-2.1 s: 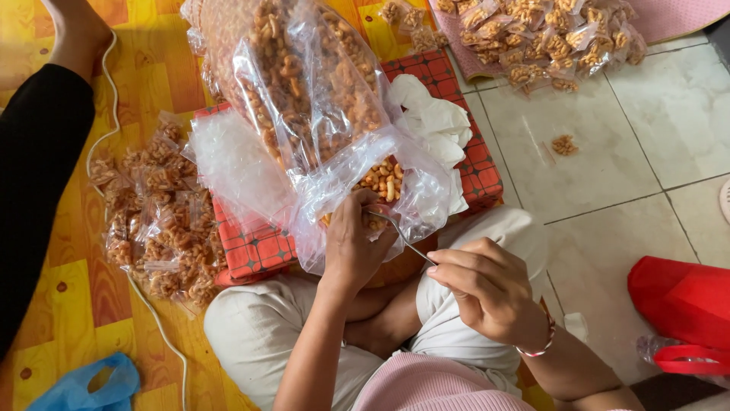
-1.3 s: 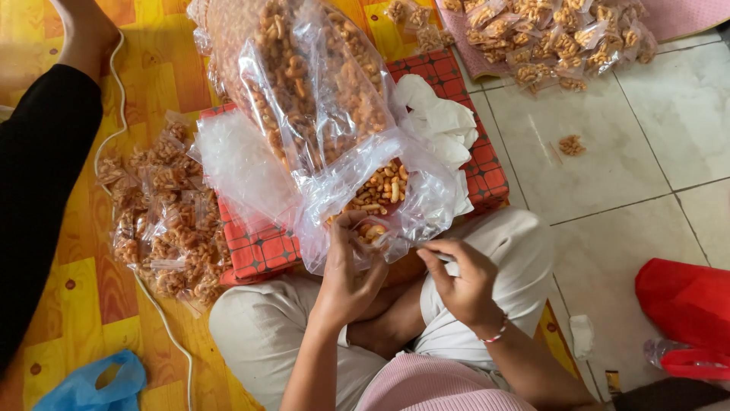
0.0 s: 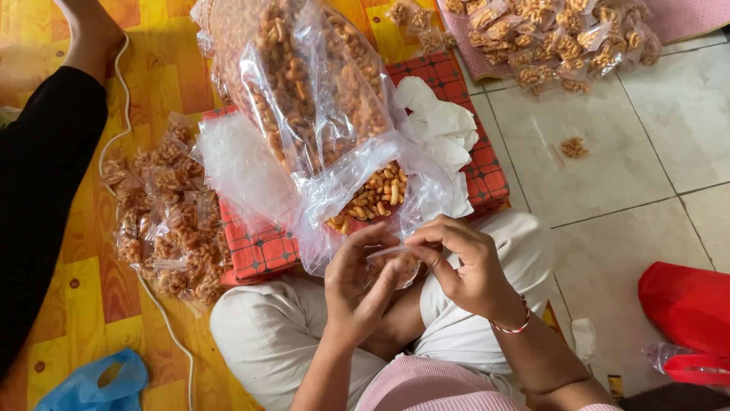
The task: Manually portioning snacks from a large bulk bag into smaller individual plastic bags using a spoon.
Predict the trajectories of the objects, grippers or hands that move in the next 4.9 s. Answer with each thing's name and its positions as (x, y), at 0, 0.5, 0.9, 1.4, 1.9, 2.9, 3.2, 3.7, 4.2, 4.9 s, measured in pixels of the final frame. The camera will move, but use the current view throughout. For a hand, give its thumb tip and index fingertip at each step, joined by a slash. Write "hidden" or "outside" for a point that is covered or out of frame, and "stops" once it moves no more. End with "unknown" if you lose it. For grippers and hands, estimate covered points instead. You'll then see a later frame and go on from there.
small clear zip bag: (394, 265) (397, 277) (398, 262) (409, 271) (414, 284) (429, 285) (428, 290) (419, 288) (417, 290) (201, 295)
left hand: (401, 267)/(384, 228) (408, 266)/(407, 258) (387, 265)/(382, 246) (406, 282)/(400, 270) (422, 292)/(418, 280) (427, 311)/(428, 294) (428, 309)/(427, 295) (411, 309)/(415, 297) (416, 309)/(421, 291) (176, 295)/(166, 288)
right hand: (414, 253)/(410, 244) (423, 257)/(419, 245) (416, 267)/(411, 253) (427, 266)/(427, 262) (424, 285)/(428, 281) (441, 303)/(445, 298) (439, 308)/(439, 303) (428, 307)/(427, 297) (423, 305)/(429, 299) (399, 289)/(401, 269)

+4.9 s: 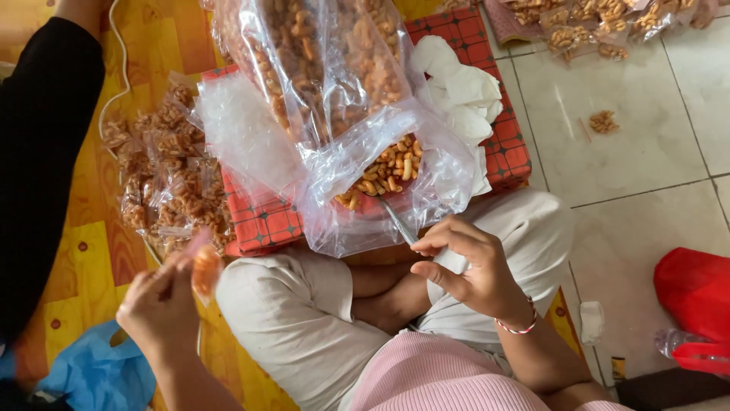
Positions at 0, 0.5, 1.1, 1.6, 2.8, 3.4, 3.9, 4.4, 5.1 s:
small clear zip bag: (204, 267) (179, 207) stops
small clear zip bag: hidden hidden (227, 189) (368, 278) (419, 270) (433, 278) (422, 276) (424, 282) (435, 294)
left hand: (181, 263)/(170, 256) (276, 178)/(267, 186) (230, 192)/(225, 198) (372, 297)/(361, 293) (431, 288)/(424, 286) (446, 280)/(407, 236) (433, 286)/(415, 246) (435, 293)/(424, 252) (408, 322)/(415, 302)
right hand: (412, 273)/(415, 251) (400, 259)/(399, 255) (389, 263)/(389, 260) (398, 271)/(392, 229) (430, 303)/(432, 267) (453, 279)/(431, 270) (423, 291)/(419, 273) (423, 300)/(425, 274) (454, 308)/(447, 279)

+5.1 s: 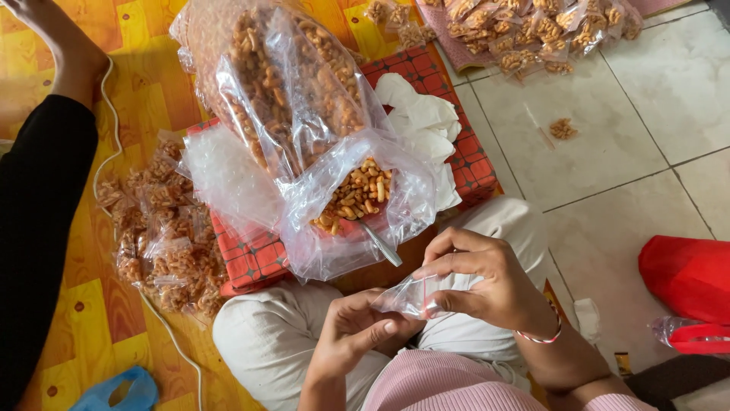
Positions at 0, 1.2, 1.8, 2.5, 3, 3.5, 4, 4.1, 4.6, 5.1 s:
metal spoon: (380, 242) (380, 242) (382, 235) (392, 232) (389, 222) (381, 234) (406, 218) (406, 223) (445, 192) (449, 200)
small clear zip bag: (413, 297) (386, 315) (346, 325) (417, 337) (392, 335) (359, 321) (358, 311) (372, 293) (362, 226) (372, 221)
left hand: (394, 329)/(399, 309) (413, 326)/(389, 289) (378, 329)/(354, 296) (444, 345)/(427, 313) (416, 340)/(396, 310) (385, 330)/(368, 297) (385, 318)/(368, 290) (397, 306)/(382, 269) (387, 230)/(358, 205) (393, 224)/(364, 193)
right hand: (427, 303)/(419, 280) (394, 316)/(391, 310) (390, 279)/(387, 243) (404, 257)/(399, 240) (414, 246)/(404, 227) (398, 263)/(391, 250) (430, 241)/(419, 224) (434, 239)/(421, 222) (488, 189)/(467, 178) (490, 188)/(465, 184)

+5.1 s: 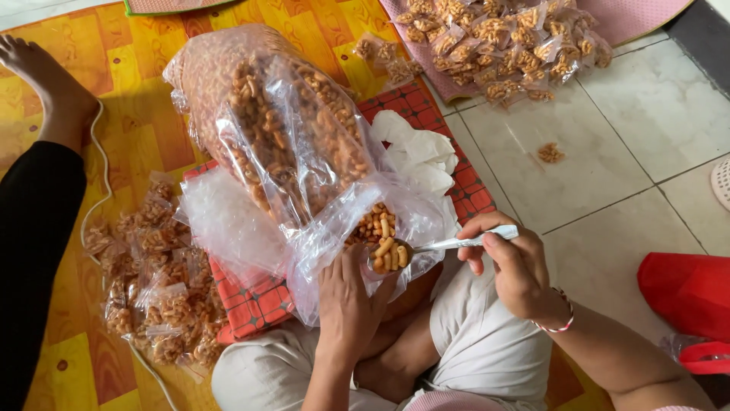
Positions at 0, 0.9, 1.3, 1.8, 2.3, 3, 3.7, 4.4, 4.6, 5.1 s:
metal spoon: (445, 244) (409, 247) (392, 236) (365, 244) (380, 255) (408, 258) (436, 270) (423, 287) (468, 283) (394, 284)
small clear zip bag: (372, 274) (376, 261) (363, 320) (348, 332) (342, 338) (344, 333) (372, 283) (362, 279) (350, 299) (358, 344)
left hand: (394, 275)/(362, 245) (392, 257)/(360, 226) (390, 316)/(364, 295) (378, 335)/(348, 309) (371, 345)/(341, 305) (376, 340)/(339, 295) (397, 290)/(359, 252) (383, 281)/(347, 252) (373, 299)/(349, 272) (388, 346)/(355, 318)
right hand: (492, 240)/(466, 236) (440, 266)/(418, 255) (415, 268)/(399, 243) (382, 274)/(367, 249) (411, 292)/(399, 270) (450, 259)/(432, 252) (468, 270)/(449, 268) (455, 314)/(439, 298) (509, 315)/(494, 287) (396, 301)/(396, 280)

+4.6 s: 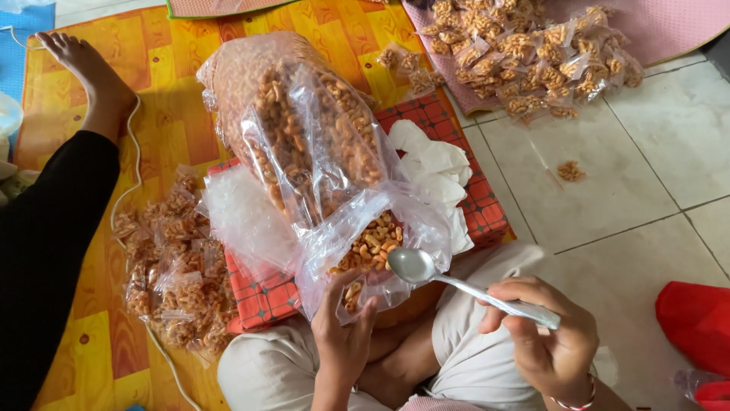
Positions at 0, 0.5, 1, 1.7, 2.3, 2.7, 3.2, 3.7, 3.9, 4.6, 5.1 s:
metal spoon: (468, 289) (399, 287) (413, 283) (413, 279) (424, 273) (453, 267) (440, 282) (412, 278) (426, 279) (428, 334) (453, 377)
small clear zip bag: (355, 298) (360, 343) (369, 335) (372, 333) (367, 332) (372, 287) (369, 281) (324, 342) (332, 335) (389, 281) (387, 296)
left hand: (377, 299)/(356, 272) (390, 347)/(359, 317) (395, 342)/(364, 308) (399, 344)/(368, 306) (397, 340)/(362, 305) (391, 292)/(360, 258) (393, 283)/(367, 257) (353, 336)/(327, 316) (363, 334)/(335, 310) (410, 286)/(382, 261) (405, 299)/(381, 276)
right hand: (506, 323)/(495, 295) (400, 304)/(401, 283) (430, 304)/(427, 288) (434, 293)/(429, 284) (455, 283)/(447, 271) (497, 262)/(484, 259) (469, 304)/(460, 283) (428, 289)/(428, 278) (451, 292)/(445, 280) (448, 353)/(439, 342) (478, 396)/(470, 391)

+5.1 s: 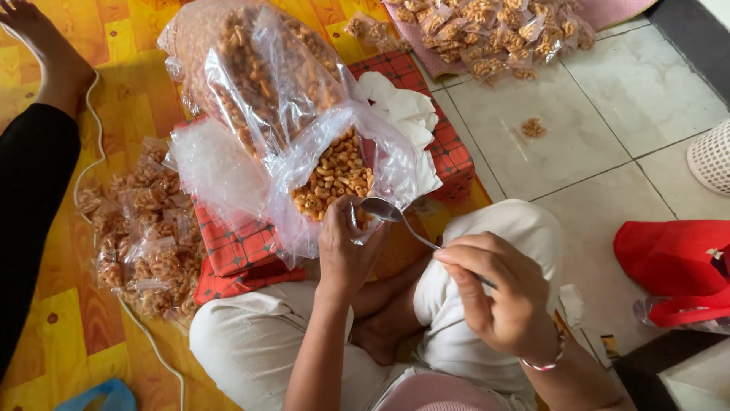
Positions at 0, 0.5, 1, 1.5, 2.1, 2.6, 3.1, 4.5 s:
metal spoon: (424, 240) (439, 244) (395, 226) (390, 216) (401, 175) (420, 195) (381, 221) (381, 221)
small clear zip bag: (364, 223) (327, 263) (316, 243) (331, 217) (351, 210) (339, 204) (343, 190) (350, 198)
left hand: (382, 226)/(356, 201) (362, 262)/(317, 242) (351, 239)/(319, 216) (362, 219)/(318, 172) (370, 213)/(339, 179) (361, 202)/(328, 174) (340, 213)/(324, 164) (330, 192)/(337, 190)
right hand: (451, 264)/(442, 253) (449, 261)/(453, 245) (415, 235)/(409, 230) (409, 230)/(408, 220) (433, 176)/(424, 175) (442, 202)/(441, 196) (387, 232)/(391, 190) (391, 219)/(382, 195)

